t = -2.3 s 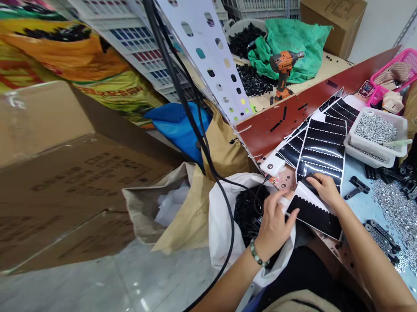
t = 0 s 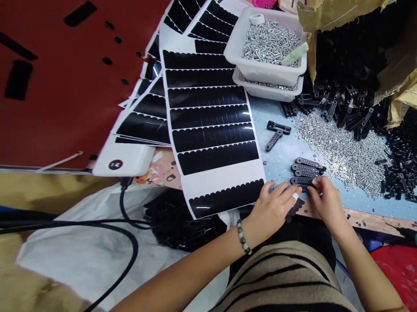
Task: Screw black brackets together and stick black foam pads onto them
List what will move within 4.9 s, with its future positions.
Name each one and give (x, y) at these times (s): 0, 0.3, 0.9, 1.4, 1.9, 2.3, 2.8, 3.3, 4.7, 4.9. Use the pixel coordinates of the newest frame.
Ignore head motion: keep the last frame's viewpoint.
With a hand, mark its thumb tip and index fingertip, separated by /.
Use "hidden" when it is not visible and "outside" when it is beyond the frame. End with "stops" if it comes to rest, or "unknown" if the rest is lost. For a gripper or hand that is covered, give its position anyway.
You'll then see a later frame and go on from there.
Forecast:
strip of black foam pads: (295, 208) (291, 202) (287, 203) (288, 202) (291, 198) (289, 197) (286, 195) (293, 193) (282, 192) (284, 191)
left hand: (287, 202)/(302, 192) (291, 202)/(300, 197) (280, 199)/(296, 186) (281, 197)/(299, 183) (284, 194)/(300, 182) (289, 191)/(301, 183) (290, 187)/(301, 176) (293, 189)/(303, 175) (282, 184)/(294, 173) (286, 185)/(297, 172)
right hand: (310, 186)/(312, 185) (302, 201)/(300, 195) (309, 179)/(306, 180) (308, 178)/(307, 179) (308, 178)/(309, 181) (306, 179)/(311, 170) (314, 173)/(313, 173) (310, 172)/(309, 174) (306, 163)/(303, 168) (304, 165)/(302, 167)

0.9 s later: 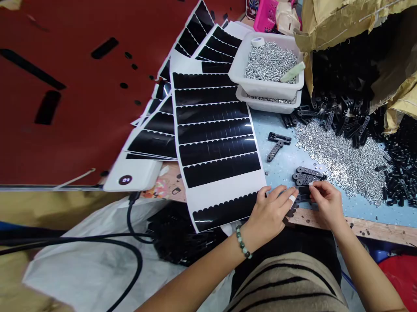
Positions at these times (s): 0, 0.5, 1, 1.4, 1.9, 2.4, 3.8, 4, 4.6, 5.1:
strip of black foam pads: (291, 212) (291, 211) (294, 207) (292, 206) (289, 205) (296, 203) (285, 201) (287, 200) hidden hidden
left hand: (283, 209)/(299, 195) (284, 207)/(302, 192) (287, 203)/(303, 191) (292, 200)/(304, 192) (292, 197)/(303, 185) (296, 198)/(305, 184) (284, 194)/(296, 182) (288, 194)/(299, 181) (285, 185)/(299, 168) (292, 186)/(302, 177)
right hand: (311, 187)/(309, 188) (310, 186)/(310, 187) (310, 186)/(312, 190) (309, 188)/(313, 178) (316, 181)/(315, 182) (312, 181)/(311, 182) (307, 172)/(305, 176) (306, 173)/(304, 176) (305, 184)/(299, 184) (313, 167)/(311, 169)

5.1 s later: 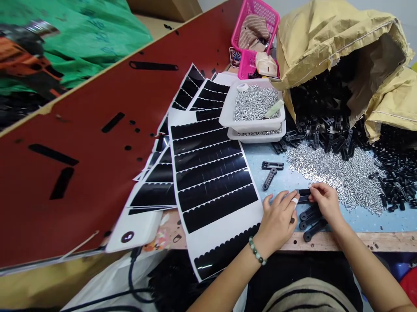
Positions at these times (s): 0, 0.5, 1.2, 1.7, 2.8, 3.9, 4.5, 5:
bunch of black brackets: (309, 211) (309, 212) (313, 209) (317, 210) (299, 210) (299, 208) stops
left hand: (293, 210)/(301, 199) (297, 205)/(304, 194) (307, 222)/(311, 196) (312, 221)/(311, 193) (305, 214)/(298, 180) (306, 241)/(315, 222) (303, 244)/(312, 229) (305, 237)/(315, 222)
right hand: (310, 187)/(309, 188) (310, 190)/(310, 189) (311, 220)/(302, 203) (343, 203)/(340, 190) (302, 211)/(299, 213) (316, 212)/(322, 211) (321, 224)/(318, 217) (319, 218)/(317, 219)

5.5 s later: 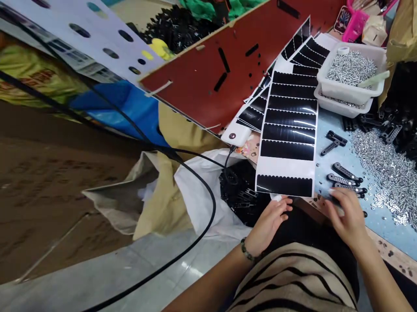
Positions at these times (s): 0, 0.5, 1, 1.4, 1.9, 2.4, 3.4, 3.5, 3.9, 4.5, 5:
white sheet of black foam pads: (291, 123) (285, 119) (284, 118) (284, 118) (282, 119) (283, 114) (282, 117) stops
strip of black foam pads: (298, 186) (286, 177) (281, 166) (283, 164) (289, 166) (290, 159) (305, 189) (313, 187) (322, 201) (330, 206) (330, 198)
left hand: (284, 205)/(287, 200) (289, 179)/(293, 181) (290, 169)/(294, 167) (282, 165)/(285, 178) (282, 171)/(286, 184) (280, 159)/(280, 175) (308, 193)/(317, 186) (313, 190)/(321, 191) (324, 194)/(336, 189) (324, 200)/(340, 194) (331, 198)/(336, 200)
right hand: (329, 205)/(328, 194) (296, 191)/(289, 174) (288, 178)/(286, 163) (287, 179)/(284, 164) (284, 176)/(285, 157) (289, 158)/(289, 154) (310, 189)/(301, 186) (324, 183)/(321, 167) (364, 189)/(365, 195) (347, 188)/(349, 196) (344, 202)/(341, 192)

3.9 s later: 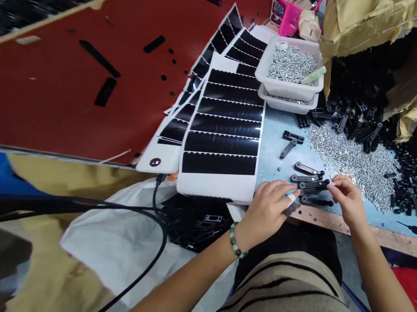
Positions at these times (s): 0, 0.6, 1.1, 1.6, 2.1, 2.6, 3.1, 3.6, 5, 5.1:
strip of black foam pads: (291, 209) (301, 209) (299, 201) (295, 198) (299, 208) (300, 202) (295, 204) (290, 205) hidden hidden
left hand: (290, 202)/(302, 193) (294, 206)/(307, 195) (298, 203)/(305, 203) (297, 196)/(308, 187) (295, 203)/(308, 191) (298, 200)/(310, 188) (288, 192)/(297, 177) (291, 199)/(300, 186) (297, 185)/(302, 174) (298, 185)/(303, 173)
right hand: (327, 185)/(329, 190) (313, 187)/(317, 194) (310, 204)/(305, 196) (313, 194)/(310, 191) (317, 179)/(316, 181) (316, 181)/(321, 172) (312, 178)/(310, 179) (305, 175)/(305, 177) (308, 167)/(305, 170) (307, 167)/(305, 170)

